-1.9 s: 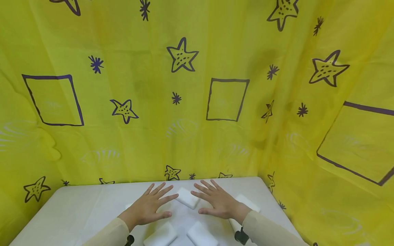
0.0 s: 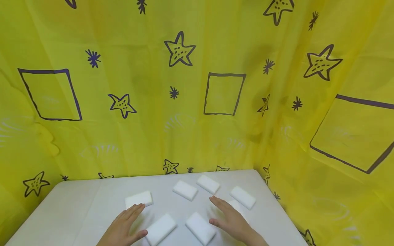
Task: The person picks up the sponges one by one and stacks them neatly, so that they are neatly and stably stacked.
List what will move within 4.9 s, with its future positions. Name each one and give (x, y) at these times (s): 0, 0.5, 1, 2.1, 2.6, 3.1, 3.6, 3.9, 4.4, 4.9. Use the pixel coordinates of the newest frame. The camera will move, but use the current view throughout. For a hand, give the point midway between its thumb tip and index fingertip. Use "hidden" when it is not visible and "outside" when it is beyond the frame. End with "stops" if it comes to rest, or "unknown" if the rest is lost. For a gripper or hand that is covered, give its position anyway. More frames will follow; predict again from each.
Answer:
white rectangular sponge: (161, 230) (161, 230) (161, 230) (161, 229) (161, 229) (162, 229) (166, 232) (170, 233) (174, 235) (174, 235)
left hand: (148, 219) (151, 229) (154, 231) (156, 234) (157, 235) (158, 233) (162, 235) (166, 236) (170, 237) (170, 237)
right hand: (213, 209) (213, 220) (211, 228) (206, 231) stops

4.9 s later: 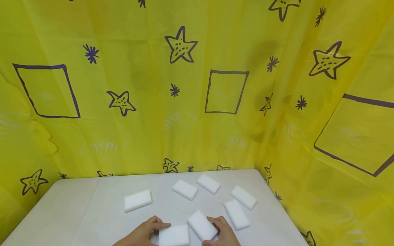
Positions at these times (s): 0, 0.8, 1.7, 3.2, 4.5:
white rectangular sponge: (203, 226) (202, 226) (199, 222) (185, 221) (177, 230)
right hand: (208, 230) (207, 231) (205, 226) (191, 225) (184, 232)

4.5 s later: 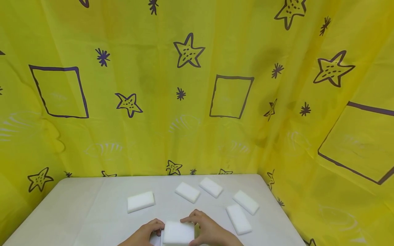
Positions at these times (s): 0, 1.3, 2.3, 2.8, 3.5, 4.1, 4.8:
right hand: (186, 234) (183, 236) (182, 237) (182, 236) (210, 218) (244, 213) (243, 222)

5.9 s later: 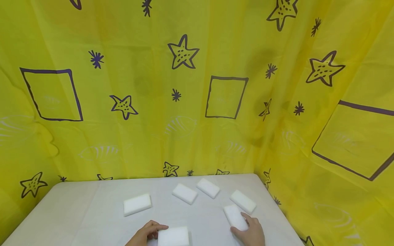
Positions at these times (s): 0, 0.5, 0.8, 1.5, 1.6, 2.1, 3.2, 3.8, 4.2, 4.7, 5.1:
white rectangular sponge: (236, 218) (236, 218) (235, 218) (234, 217) (234, 217) (231, 214) (216, 212) (205, 213) (200, 214) (192, 218) (187, 221)
right hand: (239, 224) (239, 224) (240, 224) (238, 223) (238, 222) (235, 219) (221, 216) (210, 217) (205, 218) (198, 222) (193, 225)

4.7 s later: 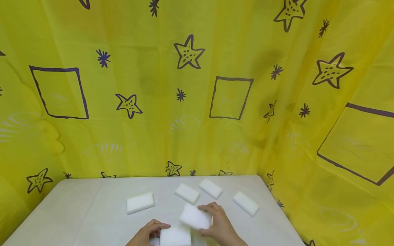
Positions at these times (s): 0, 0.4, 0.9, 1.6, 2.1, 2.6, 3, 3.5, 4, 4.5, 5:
white rectangular sponge: (195, 218) (190, 221) (184, 226) (177, 232) stops
right hand: (200, 222) (195, 225) (190, 230) (184, 235) (182, 236) (181, 236) (181, 236) (181, 236) (181, 236) (181, 237) (195, 217)

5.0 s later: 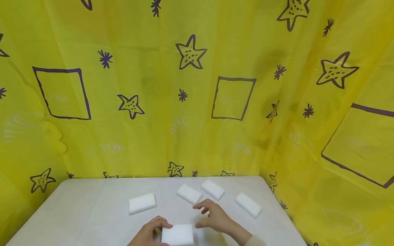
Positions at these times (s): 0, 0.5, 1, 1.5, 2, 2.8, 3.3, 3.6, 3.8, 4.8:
right hand: (197, 218) (216, 187) (218, 188) (218, 191) (220, 192) (220, 192) (220, 195) (220, 197) (220, 198) (219, 201)

